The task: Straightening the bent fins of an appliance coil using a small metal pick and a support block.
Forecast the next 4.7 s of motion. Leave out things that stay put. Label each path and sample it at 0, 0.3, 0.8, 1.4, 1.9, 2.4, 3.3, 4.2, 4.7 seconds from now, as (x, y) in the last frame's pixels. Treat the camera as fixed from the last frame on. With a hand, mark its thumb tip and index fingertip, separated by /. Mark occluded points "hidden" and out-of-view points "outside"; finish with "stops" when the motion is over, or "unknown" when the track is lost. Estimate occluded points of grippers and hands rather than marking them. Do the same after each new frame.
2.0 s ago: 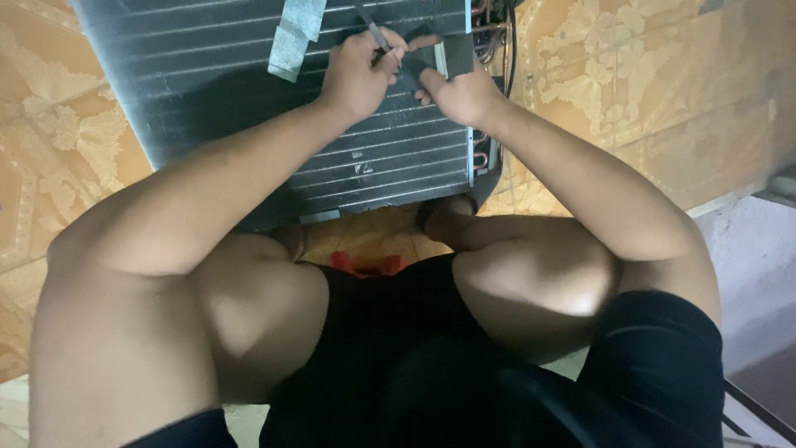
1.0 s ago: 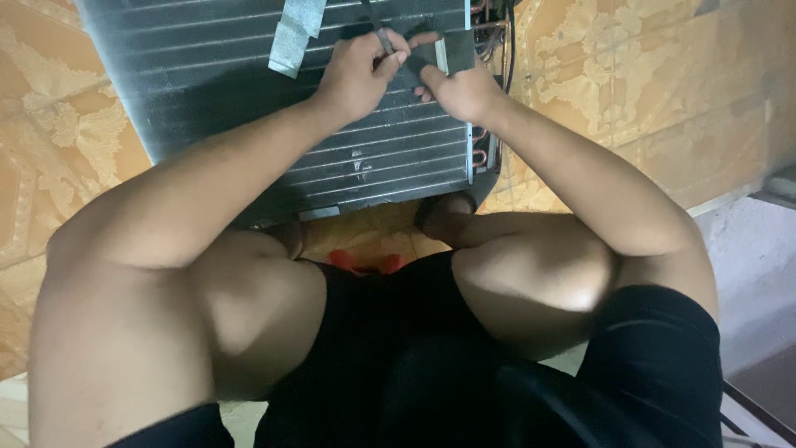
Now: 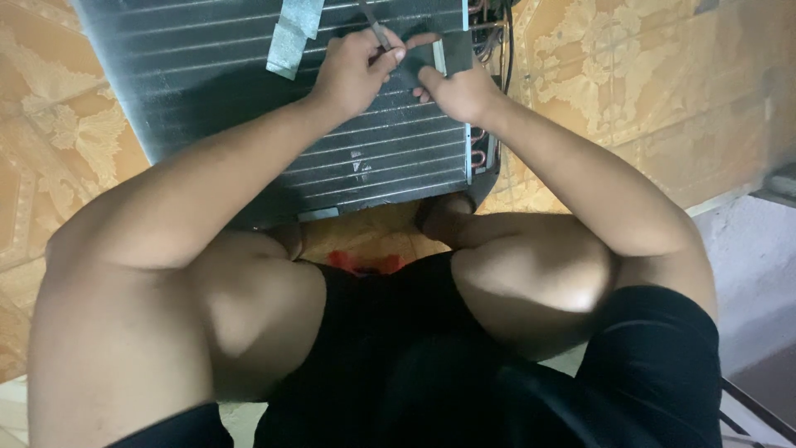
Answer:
thin metal pick: (377, 29) (380, 32) (363, 21) (376, 42) (382, 54) (403, 28) (372, 26) (363, 28) (363, 29)
left hand: (397, 55)/(402, 52) (400, 61)/(401, 63) (393, 64)/(399, 60) (393, 66)/(399, 66) (399, 71)/(406, 73) (404, 58)/(408, 62) (391, 47)/(398, 47) stops
right hand: (429, 72)/(409, 47) (424, 69)/(407, 49) (430, 73)/(410, 48) (428, 72)/(408, 46) (426, 70)/(409, 46) (430, 72)/(410, 47) (430, 70)/(419, 39) (432, 68)/(421, 29) (429, 66)/(419, 29)

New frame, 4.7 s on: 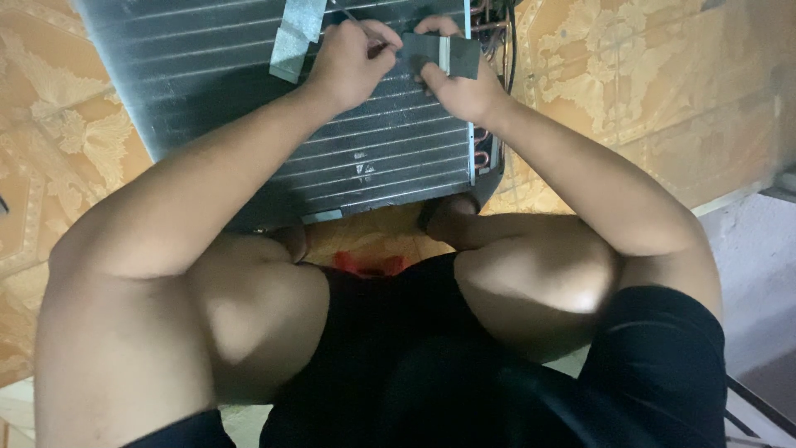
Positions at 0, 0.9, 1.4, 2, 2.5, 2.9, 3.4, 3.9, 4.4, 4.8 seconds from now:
left hand: (388, 50)/(395, 42) (388, 51)/(398, 46) (395, 55)/(407, 57) (388, 43)/(386, 39) (379, 55)/(393, 45) (383, 51)/(396, 47) stops
right hand: (429, 65)/(419, 28) (432, 71)/(420, 30) (425, 45)/(415, 34) (439, 46)/(433, 26) (437, 65)/(425, 25) (438, 66)/(425, 27) (440, 67)/(425, 28) (437, 67)/(420, 28) (434, 65)/(417, 29) (430, 61)/(431, 35)

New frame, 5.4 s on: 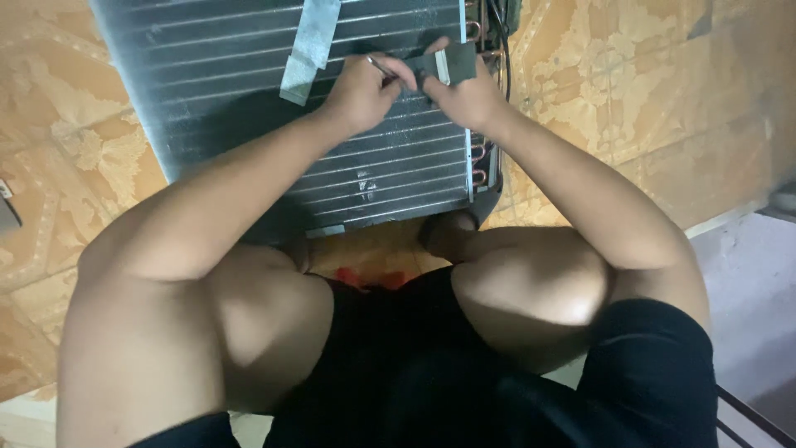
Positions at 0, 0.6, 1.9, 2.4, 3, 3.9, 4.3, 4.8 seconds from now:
thin metal pick: (381, 68) (379, 66) (366, 55) (369, 57) (375, 60) (367, 52) (371, 57) (375, 62)
right hand: (430, 81)/(427, 65) (424, 84)/(415, 62) (430, 96)/(416, 61) (428, 98)/(418, 64) (428, 94)/(415, 64) (427, 95)/(410, 68) (426, 96)/(411, 71) (424, 104)/(412, 72)

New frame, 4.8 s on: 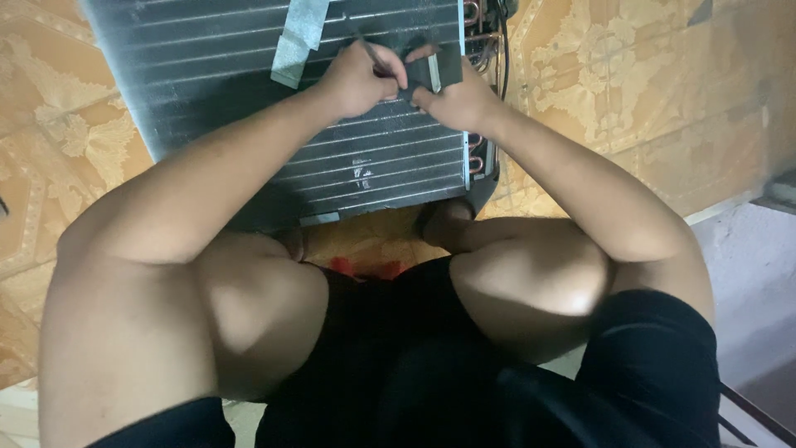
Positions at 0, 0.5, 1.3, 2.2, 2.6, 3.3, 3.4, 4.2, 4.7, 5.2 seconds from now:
thin metal pick: (372, 53) (364, 38) (373, 26) (374, 32) (376, 29) (466, 351) (470, 354) outside (395, 54) (381, 58)
dark gray support block with pale band: (433, 72) (434, 70) (445, 62) (440, 66) (438, 66) (478, 124) (479, 123) (465, 87) stops
left hand: (392, 90)/(401, 89) (393, 81)/(400, 78) (389, 36)/(401, 46) (394, 54)/(404, 43) (394, 50)/(398, 50) (481, 254)/(449, 242) (498, 269)/(454, 257) (416, 26)/(422, 38) (409, 70)/(421, 74) (397, 74)/(415, 64)
right hand: (421, 97)/(410, 63) (426, 92)/(414, 55) (437, 69)/(427, 44) (438, 78)/(422, 43) (437, 79)/(422, 43) (472, 135)/(464, 111) (474, 135)/(464, 109) (457, 104)/(445, 66) stops

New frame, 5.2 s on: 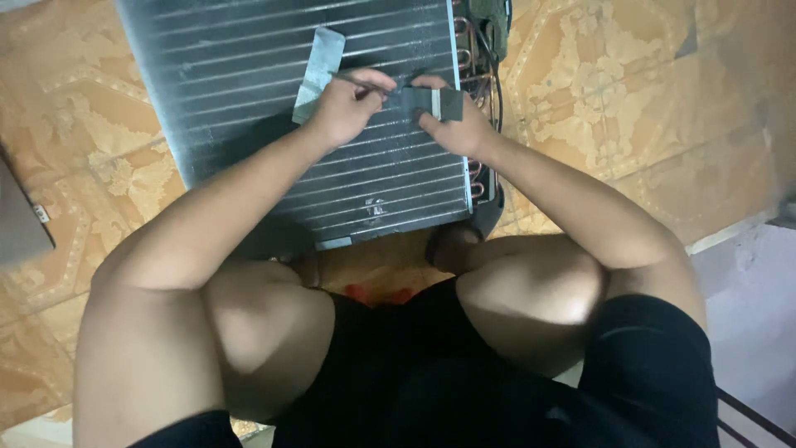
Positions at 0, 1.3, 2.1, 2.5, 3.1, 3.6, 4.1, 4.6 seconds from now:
thin metal pick: (362, 83) (325, 69) (312, 69) (312, 66) (320, 61) (322, 73) (333, 67) (319, 74)
dark gray support block with pale band: (434, 103) (453, 122) (462, 119) (463, 118) (461, 108) (460, 103) (454, 110) (453, 111)
left hand: (378, 97)/(393, 88) (318, 86)/(319, 87) (311, 80)/(310, 82) (317, 75)/(308, 84) (321, 68)/(320, 80) (331, 81)/(317, 94) (331, 81)/(320, 99) (324, 68)/(325, 87)
right hand: (428, 119)/(417, 84) (450, 113)/(434, 94) (454, 105)/(447, 94) (457, 106)/(445, 89) (460, 99)/(450, 75) (460, 96)/(449, 72) (454, 109)/(439, 73) (453, 105)/(440, 77)

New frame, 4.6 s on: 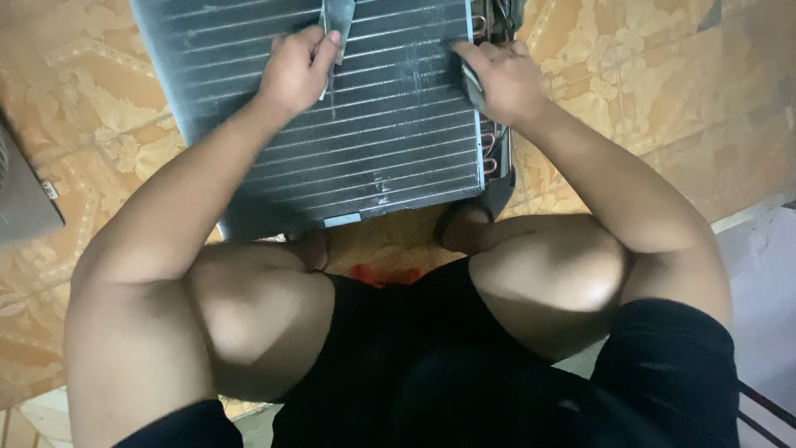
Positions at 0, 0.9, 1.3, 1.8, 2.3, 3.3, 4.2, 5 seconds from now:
thin metal pick: (328, 44) (332, 44) (356, 34) (363, 38) (376, 45) (377, 53) (380, 55) (384, 52)
dark gray support block with pale band: (473, 83) (494, 45) (461, 61) (454, 67) (449, 76) (445, 80) (444, 83) (445, 87)
left hand: (333, 37)/(334, 58) (332, 26)/(324, 58) (355, 27)/(369, 40) (385, 72)/(369, 28) (399, 76)/(399, 61) (397, 85)/(397, 74) stops
right hand: (472, 77)/(459, 45) (480, 49)/(474, 16) (453, 71)/(441, 39) (446, 82)/(437, 46) (444, 97)/(430, 54) (441, 104)/(429, 67) (440, 109)/(428, 68) (442, 111)/(420, 80)

